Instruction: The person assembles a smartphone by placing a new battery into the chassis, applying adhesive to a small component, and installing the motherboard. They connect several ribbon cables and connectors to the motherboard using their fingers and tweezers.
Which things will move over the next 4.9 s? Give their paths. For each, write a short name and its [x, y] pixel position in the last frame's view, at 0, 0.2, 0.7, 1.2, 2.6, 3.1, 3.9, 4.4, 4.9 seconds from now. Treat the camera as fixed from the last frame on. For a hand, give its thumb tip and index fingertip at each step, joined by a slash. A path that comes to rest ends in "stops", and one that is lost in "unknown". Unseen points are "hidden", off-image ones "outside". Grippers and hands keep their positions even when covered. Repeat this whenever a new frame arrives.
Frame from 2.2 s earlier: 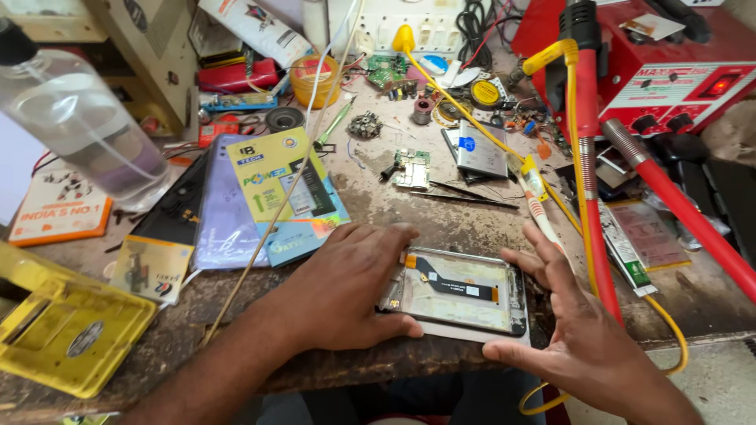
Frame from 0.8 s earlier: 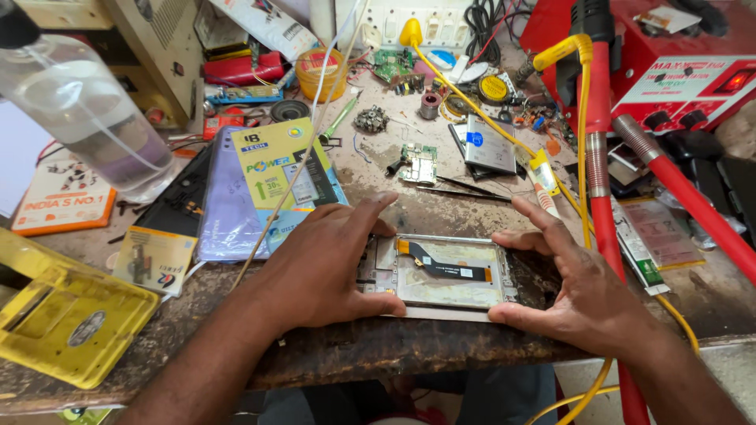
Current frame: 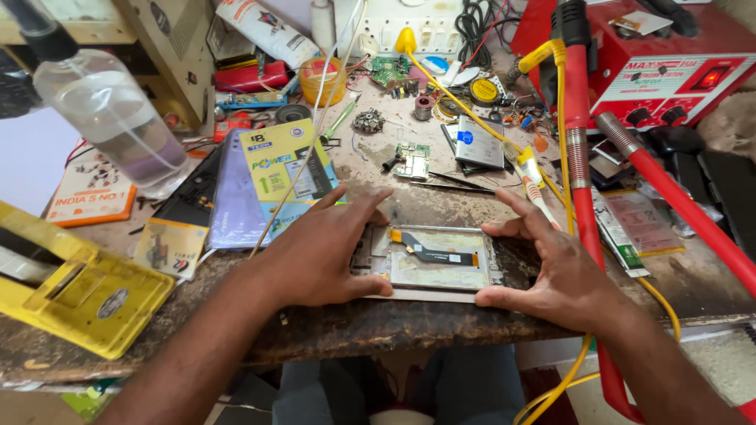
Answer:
open smartphone chassis: [425, 260] [459, 262] stops
white and orange toothbrush: [540, 203] [540, 203] [540, 203] [554, 201] [578, 352] [547, 322] [598, 396] [565, 359] [490, 359]
left hand: [389, 292]/[390, 186] [392, 277]/[383, 192] [393, 334]/[374, 279] [424, 353]/[398, 274] [466, 313]/[429, 267] [476, 315]/[450, 231] [479, 311]/[445, 220] [477, 316]/[441, 218] [478, 326]/[445, 213]
right hand: [479, 303]/[498, 188] [483, 301]/[496, 204] [502, 310]/[518, 271] [596, 243]/[591, 223] [622, 411]/[620, 353] [580, 393]/[579, 341] outside/[639, 401] [605, 422]/[588, 364] [537, 422]/[522, 365]

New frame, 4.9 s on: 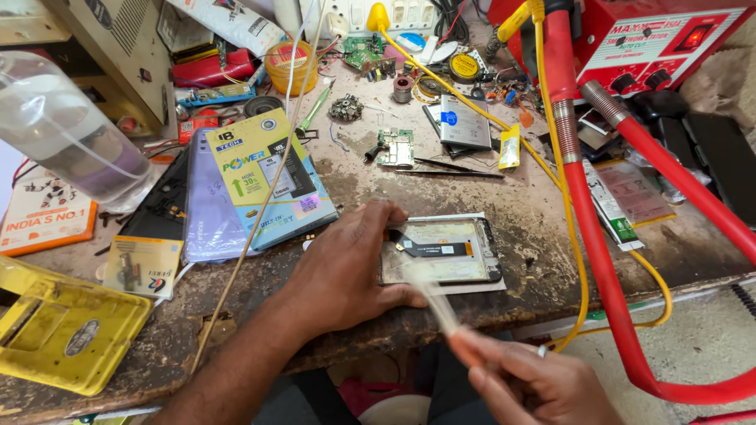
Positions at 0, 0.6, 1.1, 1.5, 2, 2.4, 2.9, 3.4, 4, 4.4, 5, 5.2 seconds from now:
white and orange toothbrush: [452, 331] [421, 276] [417, 261] [380, 269] [395, 314] [441, 318] [526, 199] [521, 188] stops
small black glue cap: [372, 153] [372, 153] [372, 153] [372, 153] [372, 153] [372, 153] [372, 153] [372, 153] [372, 153] [340, 126] [286, 80] [306, 91]
left hand: [427, 306]/[395, 216] [383, 300]/[352, 211] [378, 308]/[333, 177] [357, 305]/[315, 174] [359, 300]/[311, 172] [361, 305]/[323, 188] [377, 289]/[345, 180] [368, 261]/[337, 149] [347, 218]/[326, 140] [328, 37]/[316, 80] [275, 37]/[278, 21] [329, 70]/[333, 53]
right hand: [480, 376]/[467, 333] [443, 318]/[433, 286] [432, 296]/[425, 260] [397, 299]/[389, 267] [421, 345]/[403, 313] [479, 362]/[460, 325] [537, 226]/[540, 201] [469, 263]/[458, 179] [436, 193]/[415, 152] [363, 105]/[360, 89] [616, 58]/[622, 74] [618, 198]/[633, 188]

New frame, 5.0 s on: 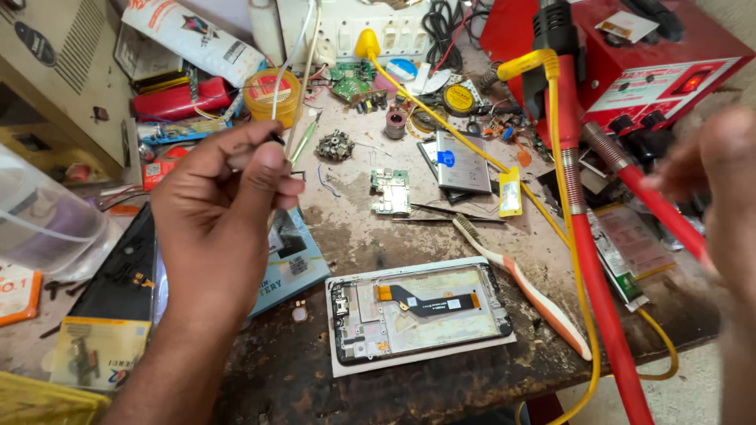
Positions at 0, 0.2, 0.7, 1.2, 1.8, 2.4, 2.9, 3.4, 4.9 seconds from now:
small black glue cap: [273, 142] [294, 150] [343, 169] [327, 159] [339, 168] [339, 169] [340, 170] [332, 168] [333, 166]
white and green glue tube: [618, 272] [615, 261] [533, 222] [419, 167] [423, 168] [423, 166] [425, 166] [422, 166] [415, 178]
left hand: [273, 157]/[276, 136] [332, 183]/[335, 161] [340, 175]/[345, 160] [320, 155]/[327, 138] [337, 161]/[345, 147] [338, 162]/[347, 147] [342, 164]/[351, 149] [335, 162]/[345, 148] [338, 169]/[344, 132]
right hand: [625, 164]/[629, 176] [613, 263]/[626, 250] [624, 231]/[614, 189] [400, 196]/[402, 144] [408, 195]/[408, 143] [408, 196]/[406, 143] [408, 194]/[407, 139] [407, 195]/[407, 141] [406, 207]/[399, 155]

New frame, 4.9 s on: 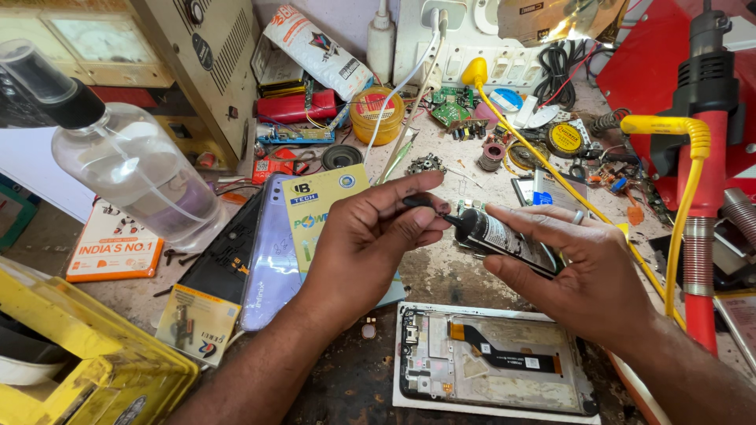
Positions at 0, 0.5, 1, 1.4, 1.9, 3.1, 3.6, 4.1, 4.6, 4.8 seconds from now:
small black glue cap: [415, 202] [444, 220] hidden hidden hidden hidden [437, 131] stops
white and green glue tube: [508, 241] [503, 240] [504, 245] [501, 246] [495, 254] [457, 151] [481, 172] stops
yellow and blue battery package: [327, 227] [327, 227] [327, 227] [327, 227] [327, 227] [327, 227] [327, 227] [341, 294] [455, 289] outside
left hand: [426, 215]/[438, 178] [431, 217]/[436, 214] [445, 236]/[436, 234] [458, 231]/[444, 228] [455, 236]/[441, 233] [305, 146]/[318, 131] [312, 140]/[329, 142] [357, 178]/[318, 158] [378, 184]/[315, 158] [382, 200]/[331, 161]
right hand: [491, 268]/[493, 211] [483, 266]/[500, 206] [484, 270]/[499, 214] [487, 272]/[496, 215] [483, 280]/[488, 225] [441, 170]/[455, 102] [357, 281]/[381, 213] [333, 315]/[373, 240] [474, 290]/[486, 209] [733, 346]/outside

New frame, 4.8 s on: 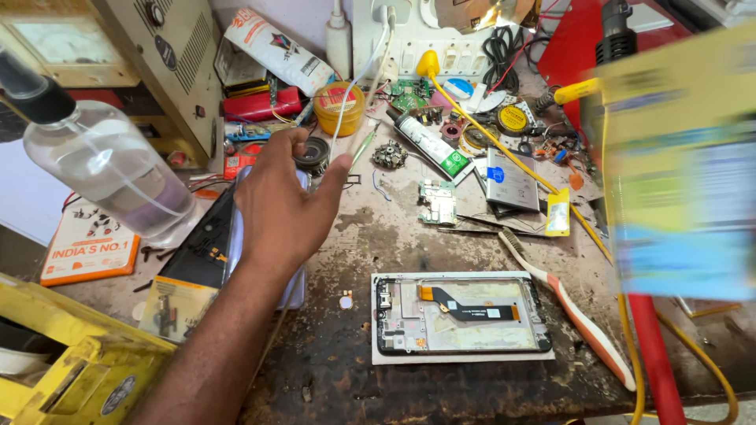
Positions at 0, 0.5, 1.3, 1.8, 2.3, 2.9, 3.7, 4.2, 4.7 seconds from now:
yellow and blue battery package: [683, 171] [743, 204] outside stops
silver phone battery: [513, 181] [513, 181] [513, 181] [513, 181] [513, 181] [519, 172] [507, 231] [490, 224] [488, 199]
blue protective film: hidden hidden hidden hidden hidden hidden [523, 244] [496, 228] [494, 194]
left hand: [347, 160]/[302, 132] [395, 176]/[396, 167] [428, 381]/[432, 246] [422, 384]/[421, 267] [416, 383]/[412, 270] [376, 260]/[385, 249] [484, 241]/[487, 206] [460, 215]/[462, 159] [476, 227]/[472, 167]
right hand: [623, 248]/[648, 195] [636, 271]/[660, 245] [513, 402]/[526, 321] [449, 408]/[448, 307] [466, 318]/[454, 254] [507, 189]/[532, 166] [592, 217]/[509, 223] [549, 229]/[475, 195] [544, 180]/[479, 159]

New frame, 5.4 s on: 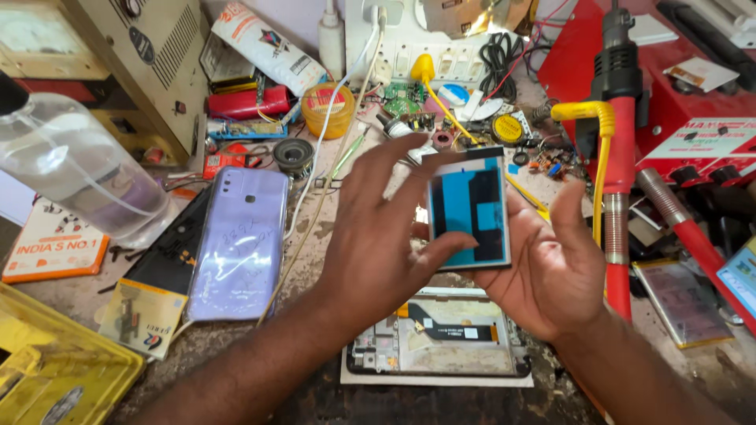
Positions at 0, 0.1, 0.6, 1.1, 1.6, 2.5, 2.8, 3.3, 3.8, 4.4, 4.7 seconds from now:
silver phone battery: [469, 210] [468, 208] [415, 203] [385, 177] [387, 183] [389, 181] [392, 180] [354, 157] [364, 163] [346, 167] [339, 167]
blue protective film: [469, 215] [469, 214] [424, 209] [403, 185] [405, 192] [408, 194] [409, 194] [391, 177] [396, 179] [382, 191] [400, 199]
left hand: [461, 243]/[444, 167] [448, 216]/[397, 139] [420, 220]/[428, 212] [414, 233]/[407, 155] [422, 242]/[419, 169] [420, 243]/[402, 142] [423, 244]/[403, 138] [397, 215]/[349, 91] [336, 161]/[364, 122] [343, 149]/[361, 126] [343, 150]/[356, 133]
right hand: [585, 179]/[458, 173] [554, 180]/[464, 175] [440, 188]/[436, 153] [405, 144]/[404, 128] [410, 154]/[409, 135] [415, 161]/[416, 136] [417, 157]/[414, 138] [422, 168]/[422, 158] [420, 178]/[417, 167] [419, 192]/[417, 183] [455, 176]/[455, 168]

